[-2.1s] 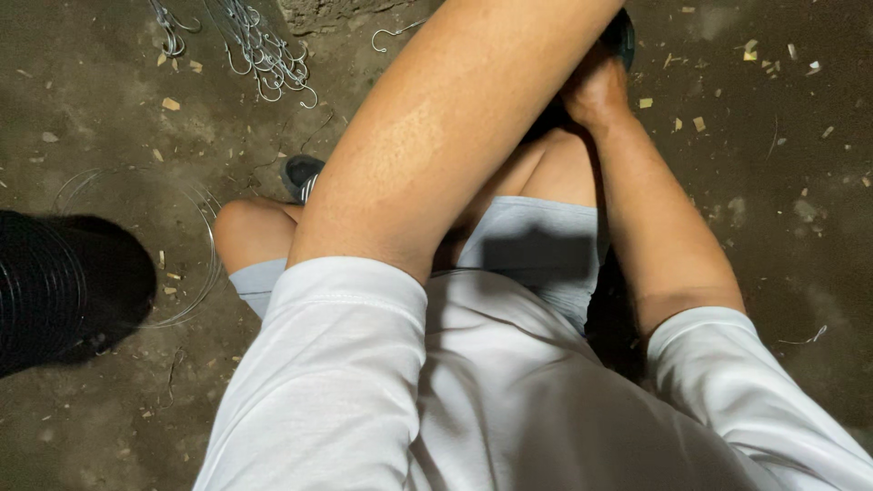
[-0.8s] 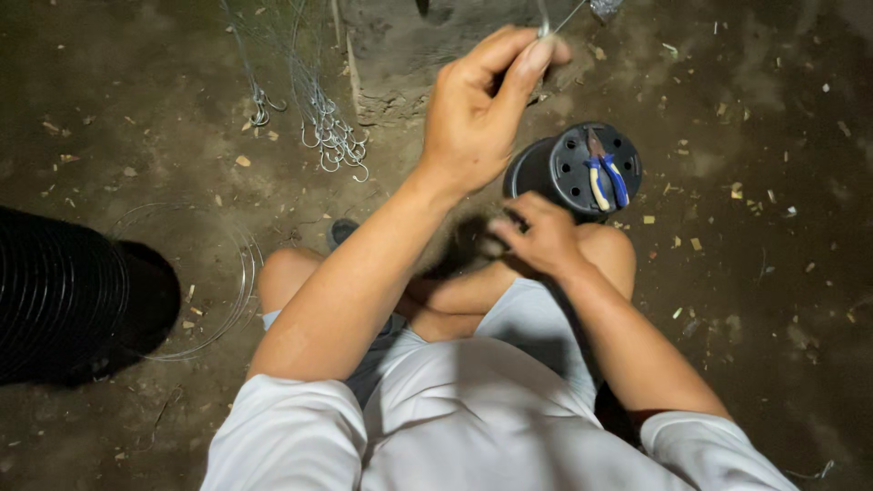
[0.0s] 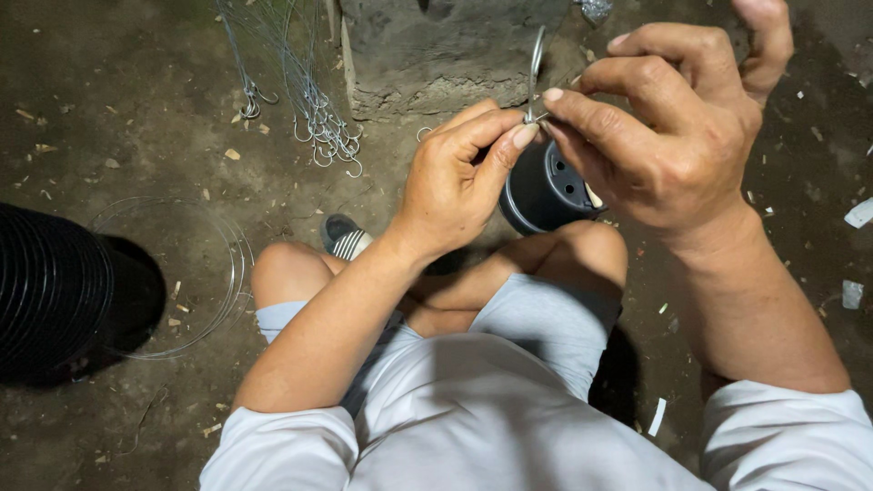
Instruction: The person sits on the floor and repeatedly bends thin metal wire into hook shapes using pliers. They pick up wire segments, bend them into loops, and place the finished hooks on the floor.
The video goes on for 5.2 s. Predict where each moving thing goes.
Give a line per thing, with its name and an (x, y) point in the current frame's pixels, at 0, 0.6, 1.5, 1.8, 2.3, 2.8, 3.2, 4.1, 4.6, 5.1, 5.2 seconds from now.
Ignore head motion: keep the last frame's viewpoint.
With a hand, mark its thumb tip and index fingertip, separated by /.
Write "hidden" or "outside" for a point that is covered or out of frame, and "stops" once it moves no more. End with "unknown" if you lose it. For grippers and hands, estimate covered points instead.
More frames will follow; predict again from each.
curved metal hook: (536, 65) (533, 68) (563, 66) (572, 85) (586, 84) (595, 91) (583, 69) outside (559, 5) (571, 32) (589, 52)
thin wire segment: (546, 116) (542, 119) (565, 201) (569, 188) (577, 188) (581, 183) (578, 177) (571, 212) (585, 233) (575, 181) (568, 162)
left hand: (526, 134)/(531, 124) (526, 132)/(529, 123) (527, 139)/(548, 135) (536, 147)/(551, 140) (550, 152)/(559, 135) (552, 158)/(567, 152) (536, 141)/(545, 129) (504, 78)/(513, 63) (510, 81)/(518, 68) (518, 99)/(522, 83) (526, 109)/(529, 91)
right hand: (579, 140)/(566, 108) (567, 136)/(560, 111) (608, 80)/(613, 29) (590, 76)/(577, 106) (609, 72)/(598, 84) (613, 82)/(603, 83) (606, 99)/(608, 93) (571, 169)/(597, 158) (567, 201)/(601, 198) (566, 164)/(582, 161) (566, 145)/(572, 135)

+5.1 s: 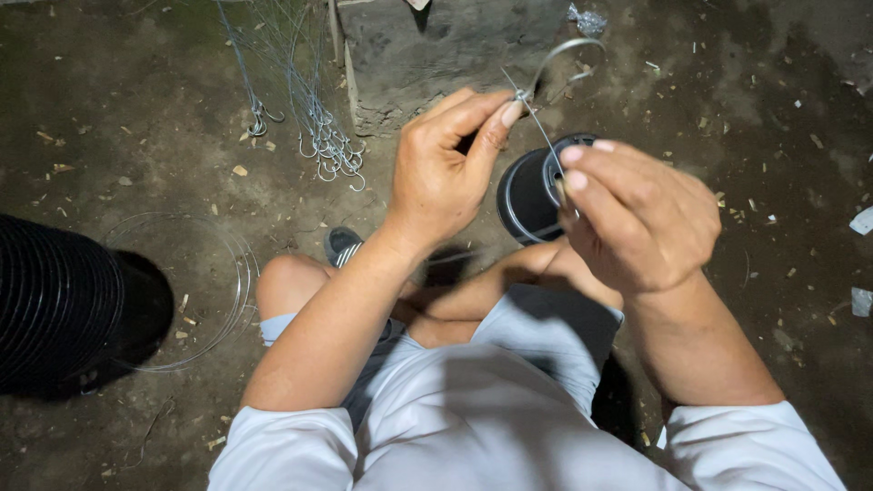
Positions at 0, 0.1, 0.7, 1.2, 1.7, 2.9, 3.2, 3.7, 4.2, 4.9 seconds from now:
curved metal hook: (561, 52) (578, 70) (596, 96) (609, 96) (613, 109) (593, 114) (568, 102) (569, 117) (549, 118) (560, 131)
thin wire segment: (567, 191) (560, 173) (555, 153) (561, 161) (560, 147) (551, 168) (527, 162) (517, 161) (329, 215) (330, 230)
left hand: (511, 114)/(515, 100) (520, 123)/(522, 107) (541, 153)/(556, 139) (538, 171)/(556, 145) (549, 164)/(563, 150) (538, 168)/(546, 168) (519, 153)/(531, 156) (513, 155)/(513, 143) (501, 160)/(502, 135) (519, 178)/(513, 160)
right hand: (558, 175)/(573, 171) (558, 157)/(563, 147) (583, 103)/(582, 101) (605, 96)/(596, 116) (603, 113)/(595, 131) (616, 118)/(587, 120) (553, 160)/(541, 121) (530, 175)/(534, 143) (526, 207)/(524, 163) (546, 175)/(549, 166)

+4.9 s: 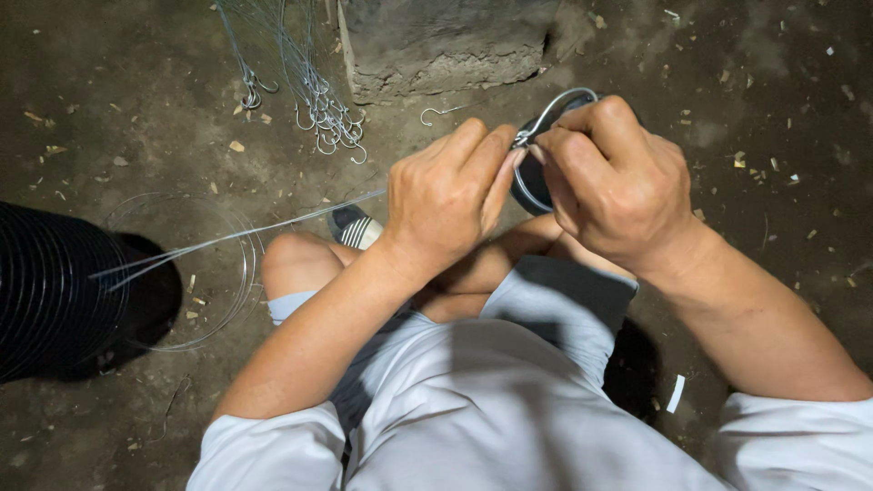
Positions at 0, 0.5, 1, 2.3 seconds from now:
curved metal hook: (562, 100) (554, 123) (575, 194) (560, 125)
thin wire segment: (314, 215) (302, 195) (305, 160) (281, 236)
left hand: (517, 154)/(511, 133) (494, 167)/(503, 131) (505, 206)/(523, 176) (506, 159)/(511, 145)
right hand: (546, 150)/(549, 140) (545, 177)/(544, 165) (547, 163)/(557, 150) (547, 184)/(536, 179)

